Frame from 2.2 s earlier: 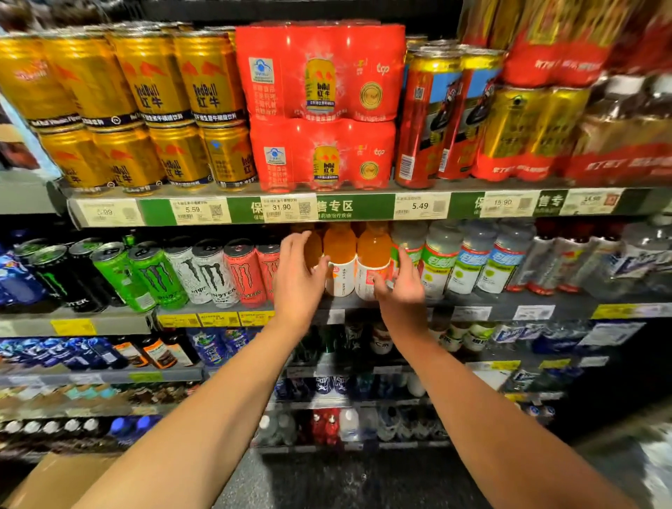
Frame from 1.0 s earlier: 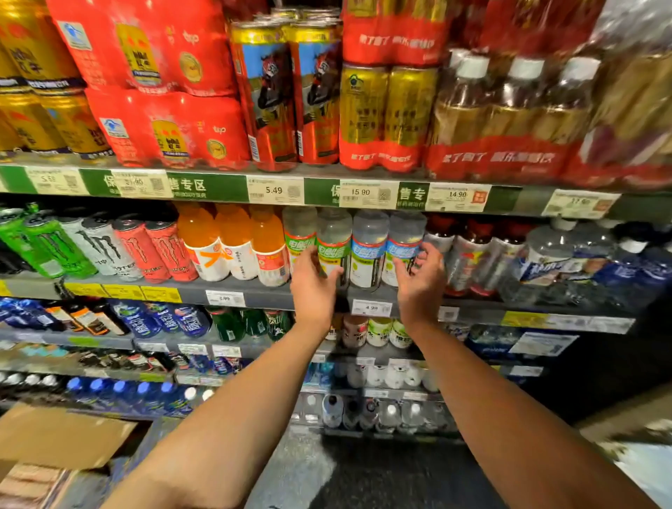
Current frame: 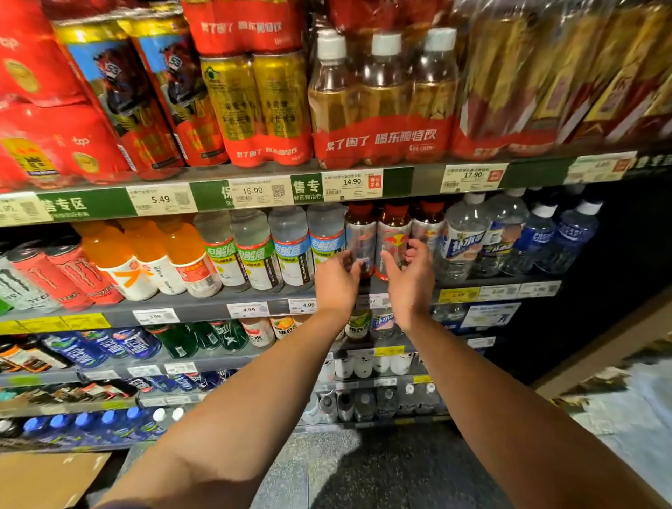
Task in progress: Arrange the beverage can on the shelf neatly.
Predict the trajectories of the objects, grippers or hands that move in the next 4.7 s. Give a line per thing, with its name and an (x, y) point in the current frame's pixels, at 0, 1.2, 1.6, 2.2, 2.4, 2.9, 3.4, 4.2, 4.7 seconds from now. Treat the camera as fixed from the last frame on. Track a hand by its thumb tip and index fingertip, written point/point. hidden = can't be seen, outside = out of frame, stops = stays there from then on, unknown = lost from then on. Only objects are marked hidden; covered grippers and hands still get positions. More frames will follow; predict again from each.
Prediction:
clear bottle with portrait label: (501, 233) (501, 233) (496, 229) (489, 229) stops
clear bottle with blue and pink label: hidden hidden hidden hidden hidden (420, 313) (420, 313) (404, 309) (406, 313)
left hand: (360, 259)/(350, 251) (457, 256)/(441, 237) (466, 256)/(446, 237) (463, 243)/(446, 235) (460, 250)/(444, 240) (420, 326)/(407, 317) (397, 356)/(381, 340) (387, 321)/(372, 314) (385, 320)/(371, 314)
right hand: (385, 250)/(405, 244) (500, 245)/(527, 225) (503, 241)/(520, 226) (523, 235)/(522, 226) (520, 239)/(520, 229) (459, 312)/(459, 300) (410, 342)/(422, 331) (403, 317)/(416, 310) (394, 316)/(423, 308)

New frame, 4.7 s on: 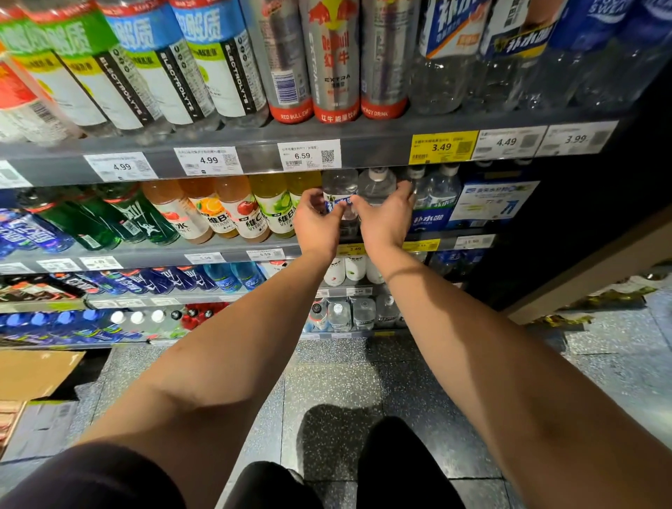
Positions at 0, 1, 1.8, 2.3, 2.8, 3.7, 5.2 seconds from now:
left hand: (344, 203)/(325, 196) (280, 225)/(266, 215) (242, 215)/(228, 211) (225, 217)/(203, 208) (228, 214)/(207, 209) (190, 222)/(157, 211) (109, 241)/(98, 232)
right hand: (353, 195)/(397, 187) (293, 223)/(313, 209) (251, 221)/(261, 219) (238, 218)/(259, 217) (238, 218)/(260, 216) (219, 229)/(233, 228) (128, 242)/(153, 233)

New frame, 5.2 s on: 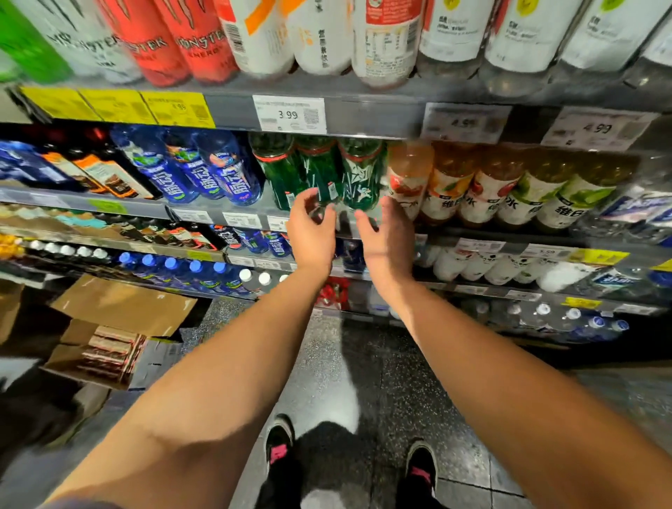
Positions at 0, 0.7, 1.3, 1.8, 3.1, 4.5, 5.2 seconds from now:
blue drink bottle with peach picture: (231, 168) (231, 168) (231, 168) (231, 168) (231, 168) (244, 165) (247, 169)
blue drink bottle with cartoon label: (194, 166) (194, 166) (194, 166) (194, 166) (194, 166) (202, 161) (214, 166)
left hand: (330, 205)/(316, 193) (332, 188)/(319, 173) (331, 191)/(307, 178) (331, 202)/(316, 182) (282, 200)/(268, 185) (218, 173)/(190, 164) (221, 191)/(206, 165)
right hand: (360, 210)/(378, 203) (345, 195)/(378, 178) (342, 197)/(380, 185) (363, 201)/(383, 190) (291, 204)/(305, 196) (238, 190)/(266, 186) (235, 192)/(264, 186)

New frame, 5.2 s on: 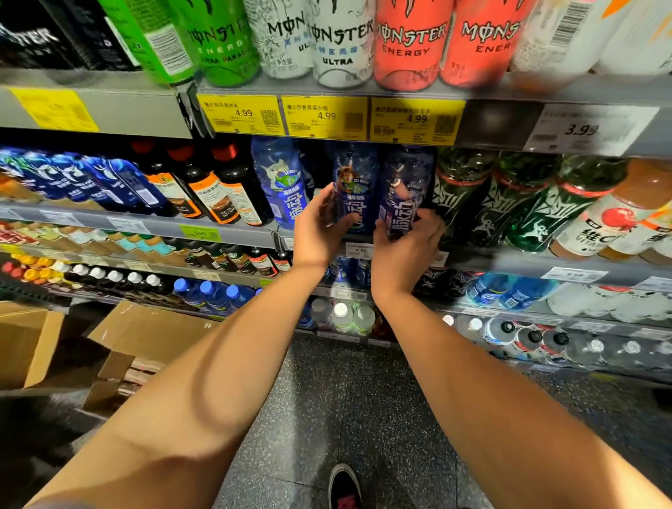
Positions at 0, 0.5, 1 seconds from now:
blue drink bottle with lime picture: (284, 184) (281, 184) (312, 184)
left hand: (356, 218)/(342, 188) (310, 208)/(285, 194) (325, 214)/(306, 197)
right hand: (379, 220)/(416, 214) (336, 214)/(376, 194) (355, 212)/(379, 202)

